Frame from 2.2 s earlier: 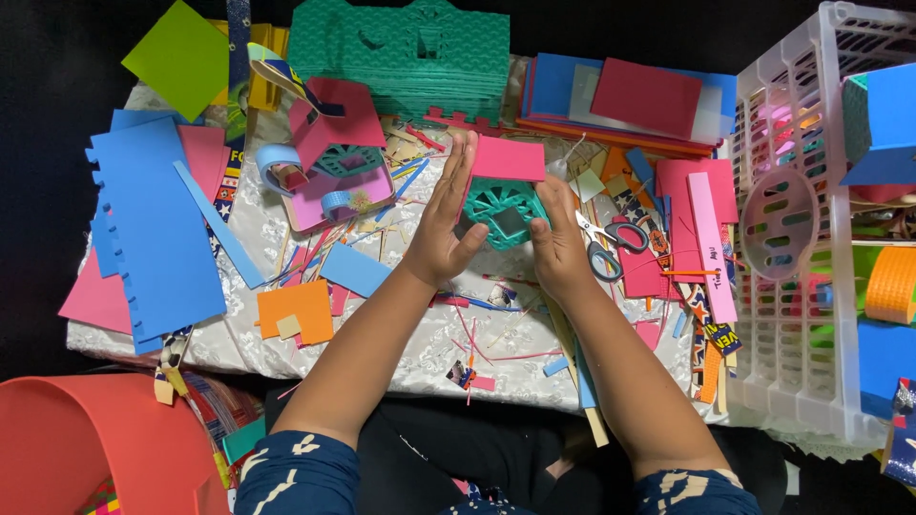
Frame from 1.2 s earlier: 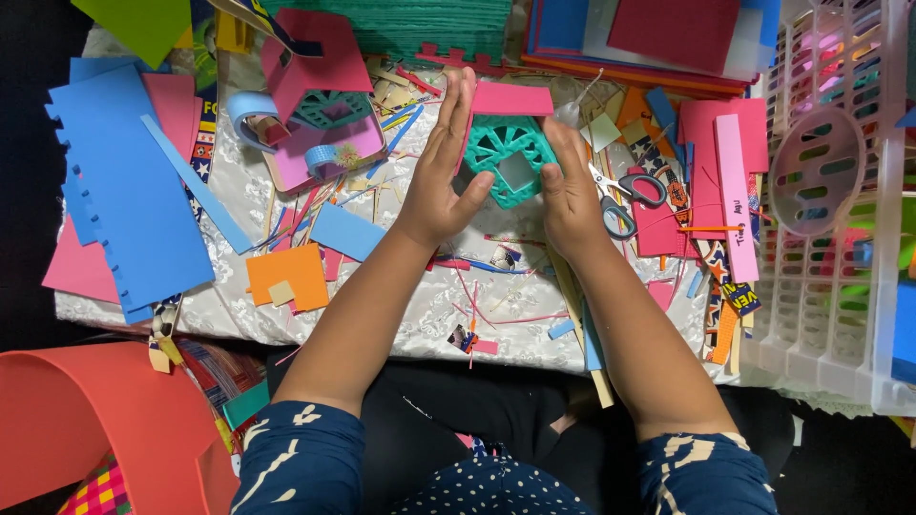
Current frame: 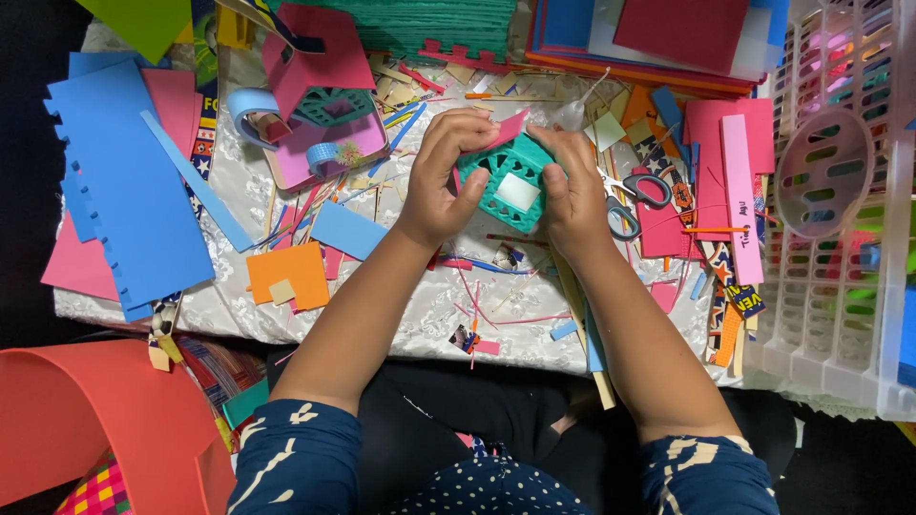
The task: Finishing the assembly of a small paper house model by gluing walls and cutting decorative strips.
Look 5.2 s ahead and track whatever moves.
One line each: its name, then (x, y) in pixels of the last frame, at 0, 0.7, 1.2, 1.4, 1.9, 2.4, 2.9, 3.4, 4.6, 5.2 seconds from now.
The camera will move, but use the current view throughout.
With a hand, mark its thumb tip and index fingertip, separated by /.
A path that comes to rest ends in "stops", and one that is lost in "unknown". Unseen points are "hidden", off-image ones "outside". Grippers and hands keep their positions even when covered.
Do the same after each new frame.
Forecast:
small teal house with pink roof: (507, 172) (507, 176) (502, 176) (502, 178) (500, 167) (521, 147) (491, 120) (478, 103) (483, 114) (485, 140)
left hand: (486, 169)/(501, 139) (484, 166)/(500, 148) (477, 156)/(494, 144) (476, 155)/(491, 141) (460, 146)/(476, 104) (470, 161)/(460, 75) (462, 137)/(436, 64) (431, 117)/(418, 51) (471, 139)/(464, 89) (462, 136)/(445, 182)
right hand: (549, 165)/(527, 122) (547, 165)/(529, 121) (544, 165)/(526, 124) (538, 167)/(524, 127) (545, 164)/(528, 121) (576, 151)/(555, 109) (541, 171)/(546, 104) (545, 164)/(540, 102) (561, 162)/(529, 130) (678, 156)/(637, 169)

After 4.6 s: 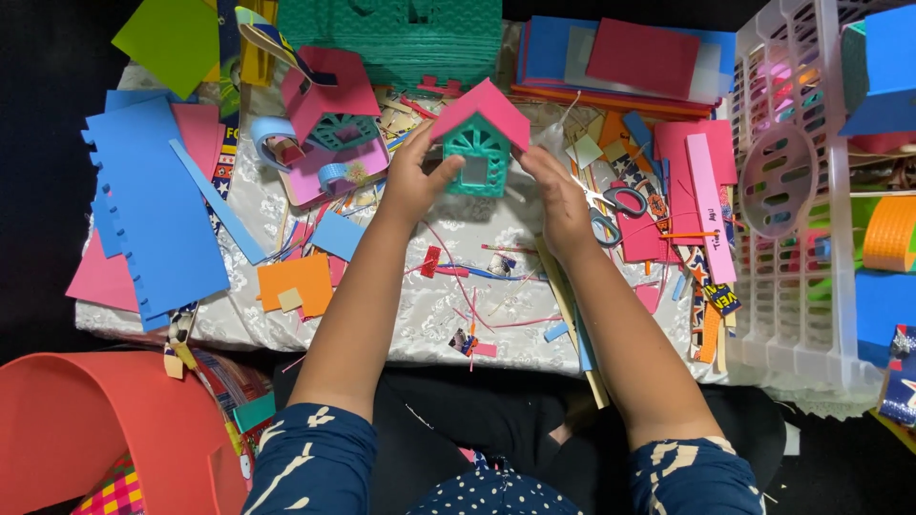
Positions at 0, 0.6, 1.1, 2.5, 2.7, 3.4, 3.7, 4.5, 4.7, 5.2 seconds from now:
small teal house with pink roof: (478, 140) (481, 160) (482, 170) (494, 184) (492, 185) (517, 181) (508, 194) (459, 140) (465, 144) (464, 151)
black-handled scissors: (603, 206) (603, 206) (601, 219) (553, 224) (523, 222) (573, 178) (570, 168) (518, 220) stops
left hand: (468, 161)/(461, 120) (461, 157)/(446, 198) (463, 162)/(445, 200) (475, 177)/(464, 194) (473, 179)/(460, 201) (451, 206)/(445, 171) (496, 237)/(462, 131) (488, 187)/(417, 113) (482, 190)/(429, 117) (485, 177)/(439, 106)
right hand: (546, 177)/(517, 153) (641, 161)/(609, 175) (610, 265)/(636, 243) (543, 263)/(560, 246) (526, 268)/(536, 240) (561, 191)/(573, 181) (557, 185)/(562, 171) (501, 232)/(501, 206) (503, 224)/(506, 208) (503, 221)/(506, 212)

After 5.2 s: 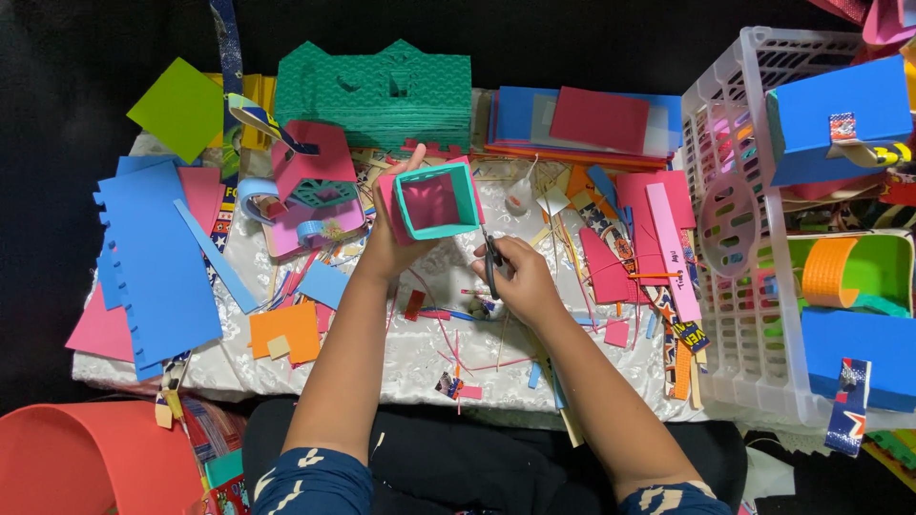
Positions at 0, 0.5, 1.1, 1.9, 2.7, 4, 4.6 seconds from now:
small teal house with pink roof: (432, 202) (430, 199) (426, 197) (433, 208) (437, 215) (444, 218) (451, 224)
left hand: (452, 223)/(407, 163) (445, 218)/(398, 161) (449, 220)/(400, 160) (455, 229)/(411, 168) (454, 235)/(411, 172) (458, 250)/(425, 176) (457, 255)/(428, 179)

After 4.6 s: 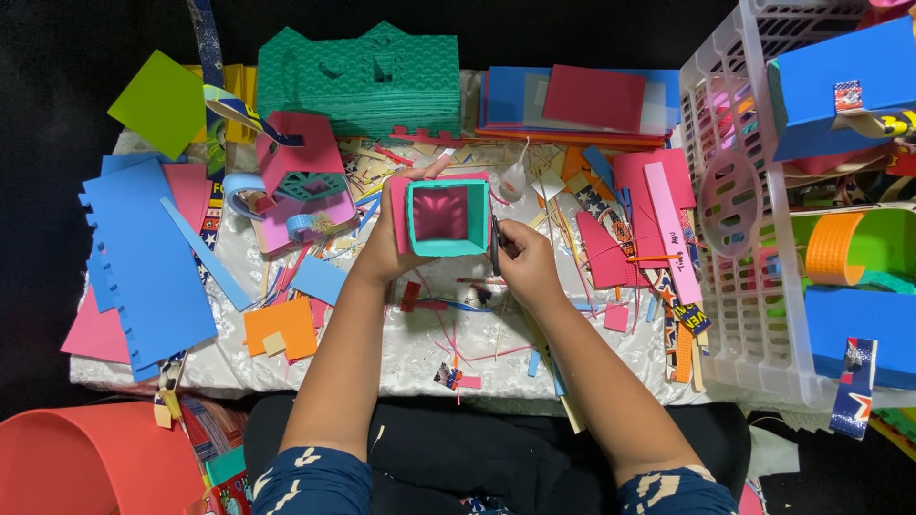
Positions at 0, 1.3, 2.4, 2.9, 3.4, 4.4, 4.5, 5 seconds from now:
small teal house with pink roof: (445, 216) (439, 207) (463, 206) (465, 226) (459, 198) (463, 185) stops
black-handled scissors: (495, 237) (503, 231) (530, 216) (536, 229) (547, 221) (549, 205) (549, 204) (555, 198)
left hand: (453, 248)/(420, 170) (454, 243)/(420, 162) (429, 283)/(436, 163) (421, 218)/(445, 164) (434, 232)/(416, 157) (436, 230)/(430, 172) (428, 231)/(430, 174) (421, 188)/(428, 194)
right hand: (483, 243)/(487, 252) (488, 230)/(490, 239) (497, 221)/(509, 198) (500, 219)/(511, 207) (515, 215)/(527, 197) (522, 207)/(521, 187) (523, 205)/(522, 188) (531, 198)/(525, 187)

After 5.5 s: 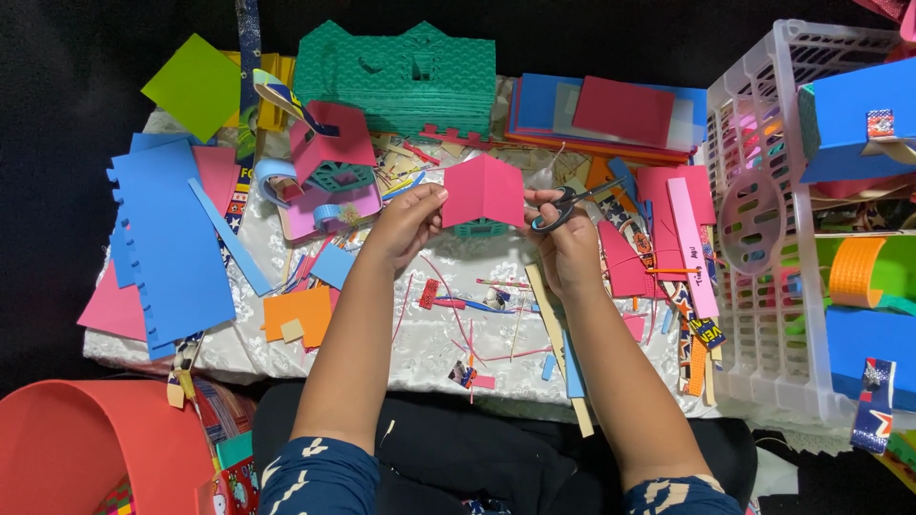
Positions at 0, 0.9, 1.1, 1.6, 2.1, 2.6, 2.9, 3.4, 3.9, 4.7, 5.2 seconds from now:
small teal house with pink roof: (482, 195) (486, 185) (485, 189) (484, 190) (478, 182) (483, 176) (486, 192) (484, 195) (484, 193) (484, 200) (489, 201)
black-handled scissors: (571, 203) (577, 203) (574, 203) (575, 205) (578, 204) (568, 206) (565, 206) (622, 183) (601, 179) (580, 199) (580, 199)
short cream strip: (558, 348) (558, 348) (558, 348) (558, 348) (558, 348) (558, 348) (558, 348) (558, 348) (558, 348) (558, 348) (557, 281)
short light blue strip: (574, 372) (574, 372) (574, 372) (574, 372) (574, 372) (574, 372) (574, 372) (574, 372) (574, 372) (562, 353) (562, 320)
left hand: (443, 191)/(450, 198) (466, 224)/(456, 182) (467, 213)/(451, 175) (459, 205)/(449, 192) (456, 198)/(447, 189) (459, 224)/(424, 187) (458, 234)/(436, 184) (469, 238)/(439, 155) (471, 235)/(447, 155) (468, 250)/(447, 160) (473, 254)/(451, 163)
right hand: (549, 203)/(544, 194) (556, 204)/(546, 191) (554, 206)/(544, 191) (552, 207)/(542, 190) (548, 204)/(549, 184) (538, 210)/(545, 182) (535, 207)/(545, 181) (605, 198)/(625, 176) (582, 198)/(605, 189) (565, 312)/(587, 307) (572, 283)/(589, 280)

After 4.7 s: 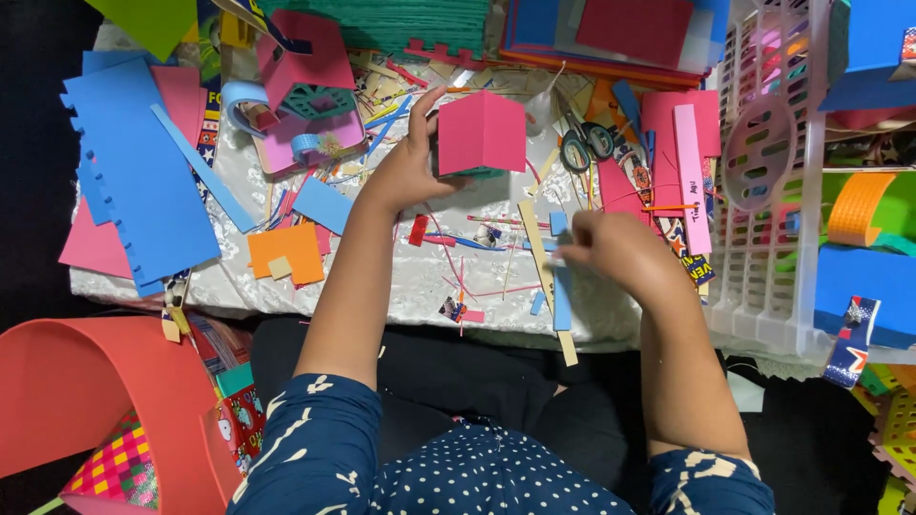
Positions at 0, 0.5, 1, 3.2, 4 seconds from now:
long cream strip: hidden hidden hidden (41, 76) (351, 227)
short cream strip: (547, 280) (557, 224) (566, 231) stops
short light blue strip: (561, 298) (563, 261) (587, 241) (611, 249) (627, 247)
left hand: (463, 192)/(441, 87) (469, 195)/(446, 90) (449, 204)/(436, 111) (67, 134)/(92, 98) (409, 241)/(412, 206)
right hand: (563, 258)/(586, 253) (572, 227)/(590, 224) (564, 210)/(573, 192) (572, 205)/(575, 198) (580, 201)/(584, 192)

